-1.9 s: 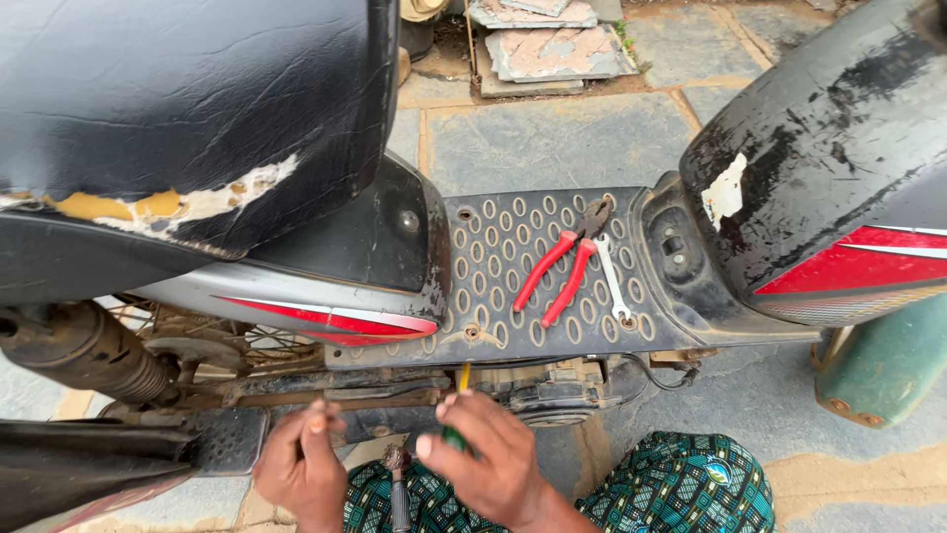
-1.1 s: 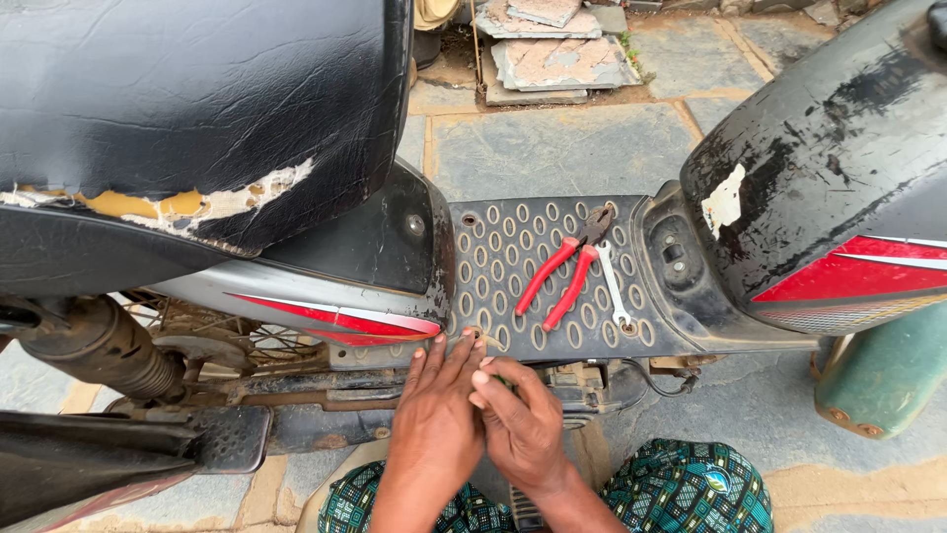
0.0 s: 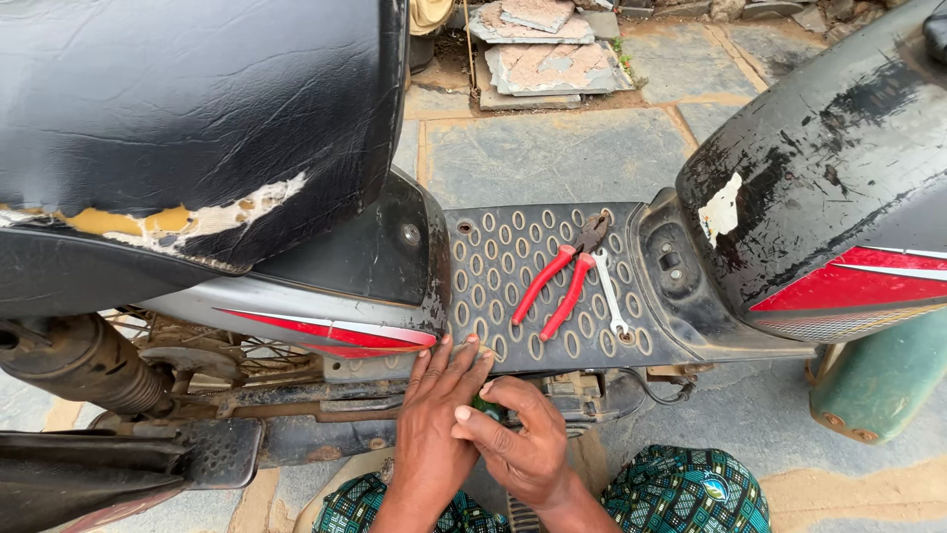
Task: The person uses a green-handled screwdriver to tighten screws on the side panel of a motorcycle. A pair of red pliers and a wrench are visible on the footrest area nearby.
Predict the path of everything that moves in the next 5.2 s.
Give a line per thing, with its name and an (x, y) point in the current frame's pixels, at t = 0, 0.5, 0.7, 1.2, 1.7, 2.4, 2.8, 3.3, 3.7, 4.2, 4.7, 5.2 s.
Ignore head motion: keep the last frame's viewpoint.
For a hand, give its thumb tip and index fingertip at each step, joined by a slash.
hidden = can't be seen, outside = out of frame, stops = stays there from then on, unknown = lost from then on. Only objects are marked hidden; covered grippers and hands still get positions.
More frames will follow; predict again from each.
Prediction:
green-handled screwdriver: (484, 404) (483, 400) (480, 407) (477, 411) (473, 416) (474, 420) (474, 423) (466, 419) (458, 425) (455, 421) (467, 418) (468, 411)
left hand: (480, 406)/(485, 353) (474, 409)/(475, 354) (474, 410)/(475, 362) (472, 405)/(473, 379) (470, 405)/(472, 369) (472, 414)/(476, 372) (473, 408)/(471, 369) (462, 399)/(467, 366) (465, 406)/(462, 360) (452, 414)/(459, 380) (469, 415)/(465, 371) (465, 409)/(458, 384)
right hand: (452, 435)/(460, 408) (460, 438)/(464, 417) (452, 444)/(456, 423) (455, 437)/(454, 423) (453, 431)/(443, 416) (443, 453)/(441, 414) (447, 437)/(451, 421) (455, 438)/(440, 422) (435, 444)/(418, 434) (429, 469)/(407, 458) (439, 441)/(447, 421) (450, 434)/(449, 404)

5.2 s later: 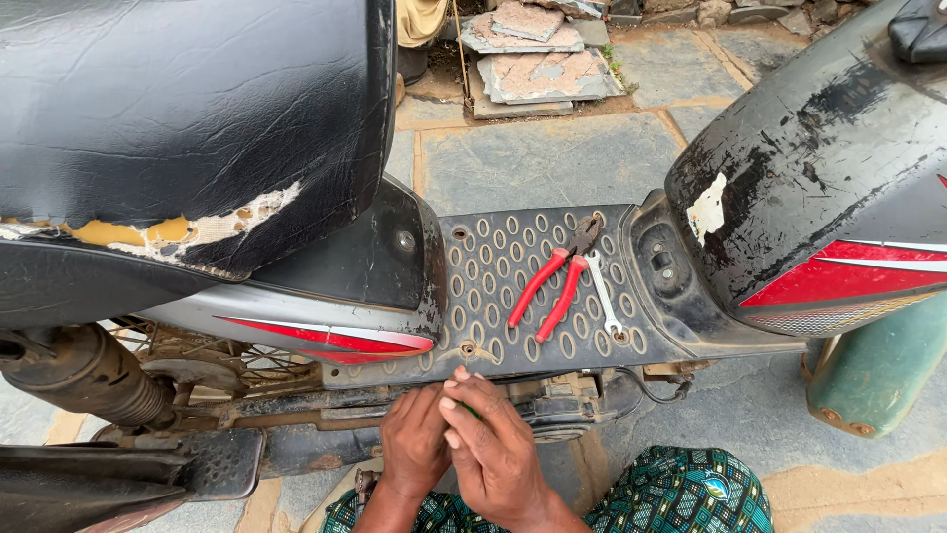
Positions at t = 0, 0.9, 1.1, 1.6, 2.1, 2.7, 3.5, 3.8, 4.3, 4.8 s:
left hand: (463, 406)/(455, 381) (466, 394)/(465, 366) (472, 395)/(463, 362) (474, 397)/(460, 361) (465, 391)/(462, 366) (465, 397)/(455, 354) (461, 390)/(456, 380) (463, 388)/(455, 370) (467, 392)/(459, 365) (467, 388)/(459, 362)
right hand: (446, 429)/(444, 399) (459, 422)/(463, 385) (440, 427)/(454, 393) (459, 419)/(462, 396) (451, 423)/(448, 395) (436, 430)/(433, 396) (441, 421)/(437, 405) (431, 420)/(432, 390) (431, 428)/(433, 402) (431, 426)/(433, 398)

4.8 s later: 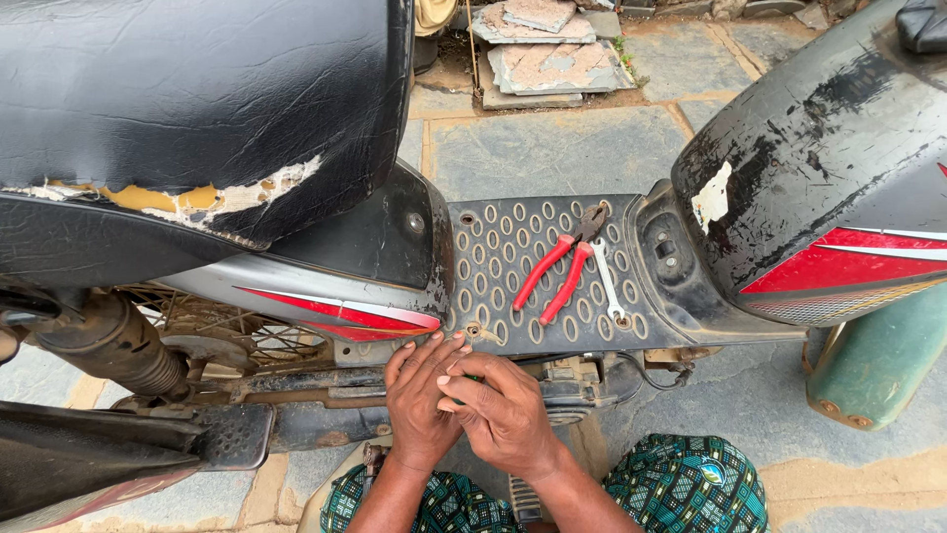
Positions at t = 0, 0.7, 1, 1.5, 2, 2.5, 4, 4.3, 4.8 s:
green-handled screwdriver: (471, 385) (480, 387) (479, 394) (477, 399) (481, 393) (485, 386) (478, 375) (491, 371) (497, 364)
left hand: (475, 373)/(467, 347) (471, 379)/(466, 367) (473, 380)/(466, 368) (470, 379)/(467, 365) (471, 380)/(471, 363) (477, 386)/(470, 371) (478, 369)/(478, 348) stops
right hand: (439, 406)/(443, 379) (448, 410)/(451, 386) (463, 410)/(465, 390) (468, 405)/(472, 377) (466, 412)/(464, 387) (462, 414)/(464, 394) (470, 392)/(461, 382) (469, 382)/(465, 372) (466, 390)/(475, 368)

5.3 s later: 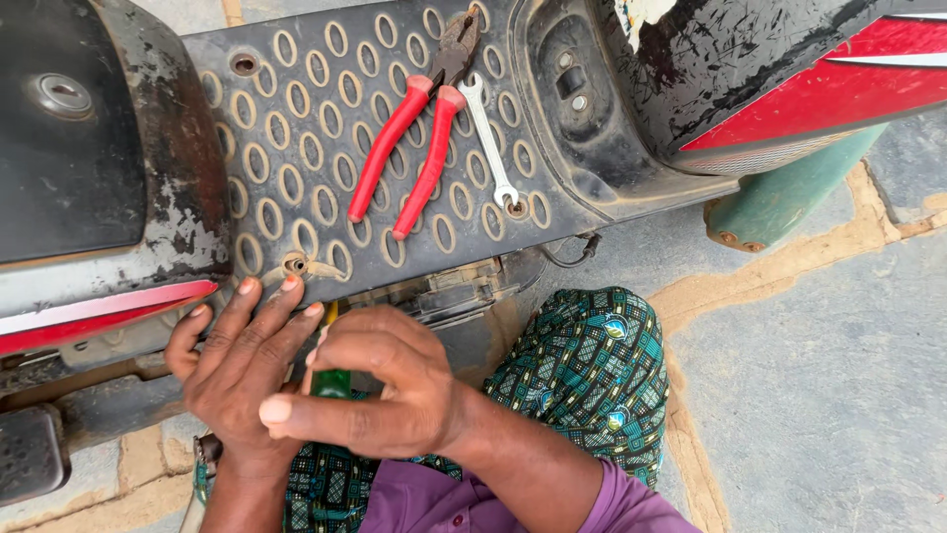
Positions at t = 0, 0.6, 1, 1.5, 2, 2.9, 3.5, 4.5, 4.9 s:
green-handled screwdriver: (331, 373) (298, 383) (350, 498) (436, 452) (474, 390) (485, 336) (488, 310) (485, 299) (479, 303)
left hand: (317, 335)/(318, 311) (308, 330)/(309, 304) (359, 405)/(359, 372) (451, 401)/(449, 351) (455, 336)/(462, 291) (454, 295)/(461, 256) (465, 292)/(461, 263) (475, 297)/(459, 262) (472, 293)/(461, 260)
right hand: (283, 416)/(270, 408) (280, 410)/(247, 419) (310, 524)/(325, 524) (387, 508)/(408, 531) (421, 420)/(446, 428) (424, 367)/(467, 353) (451, 367)/(496, 340) (477, 382)/(518, 324) (468, 369)/(509, 338)

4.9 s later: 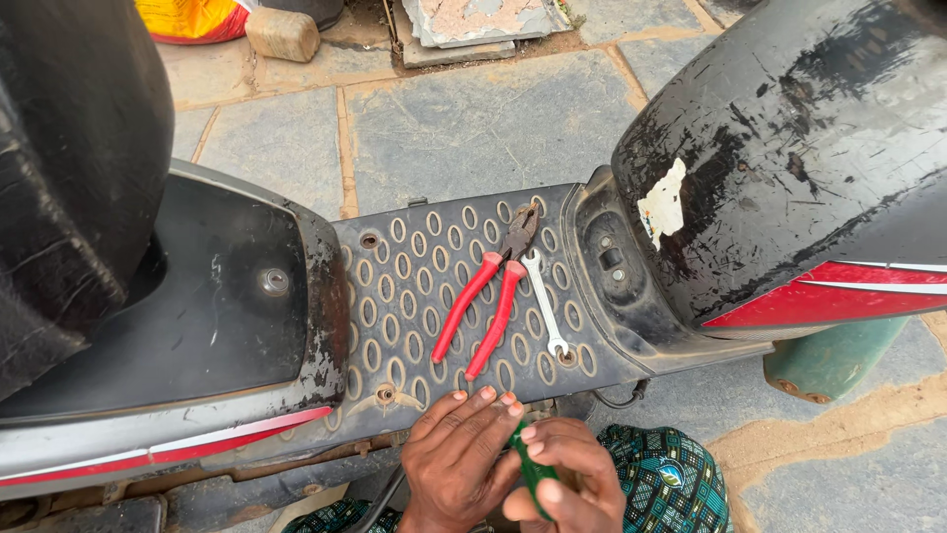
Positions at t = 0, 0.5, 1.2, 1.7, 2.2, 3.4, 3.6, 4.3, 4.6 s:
green-handled screwdriver: (527, 449) (527, 450) (527, 469) (527, 483) (525, 480) (520, 476) (506, 481) (514, 483) (525, 481)
left hand: (523, 436)/(514, 406) (525, 438)/(505, 416) (516, 439)/(510, 412) (519, 440)/(510, 418) (522, 447)/(513, 422) (521, 452)/(516, 409) (521, 452)/(512, 413) (516, 452)/(504, 432) (521, 455)/(513, 429)
right hand: (517, 511)/(551, 485) (500, 519)/(526, 486) (525, 508)/(539, 490) (523, 511)/(539, 494) (523, 506)/(543, 484) (494, 516)/(513, 496) (493, 517)/(508, 497) (485, 519)/(507, 520) (516, 515)/(531, 514)

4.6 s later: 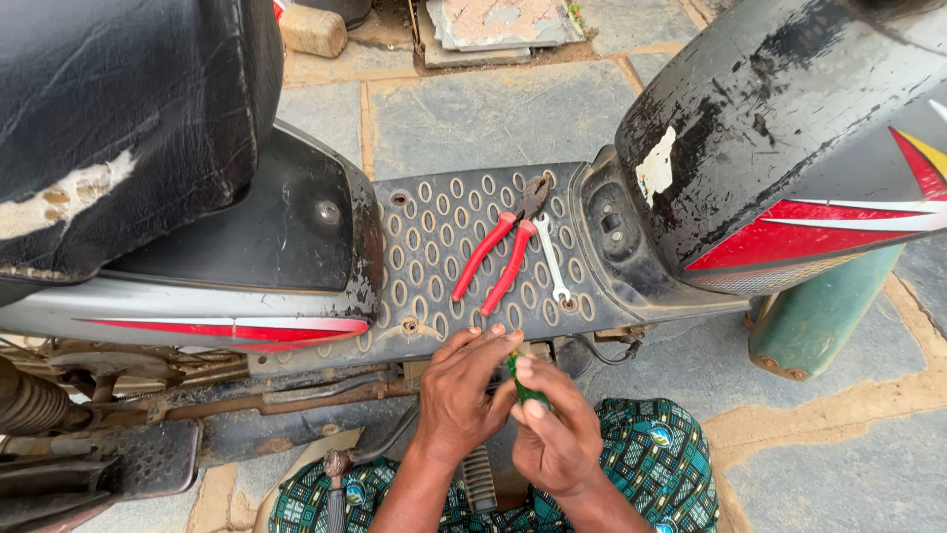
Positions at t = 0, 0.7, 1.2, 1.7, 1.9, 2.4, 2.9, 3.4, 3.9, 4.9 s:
right hand: (513, 410)/(526, 399) (496, 414)/(513, 382) (499, 400)/(514, 396) (487, 406)/(509, 385) (495, 413)/(510, 391) (515, 405)/(542, 386) (525, 408)/(552, 379) (522, 406)/(533, 390) (532, 409)/(548, 383) (534, 405)/(543, 381)

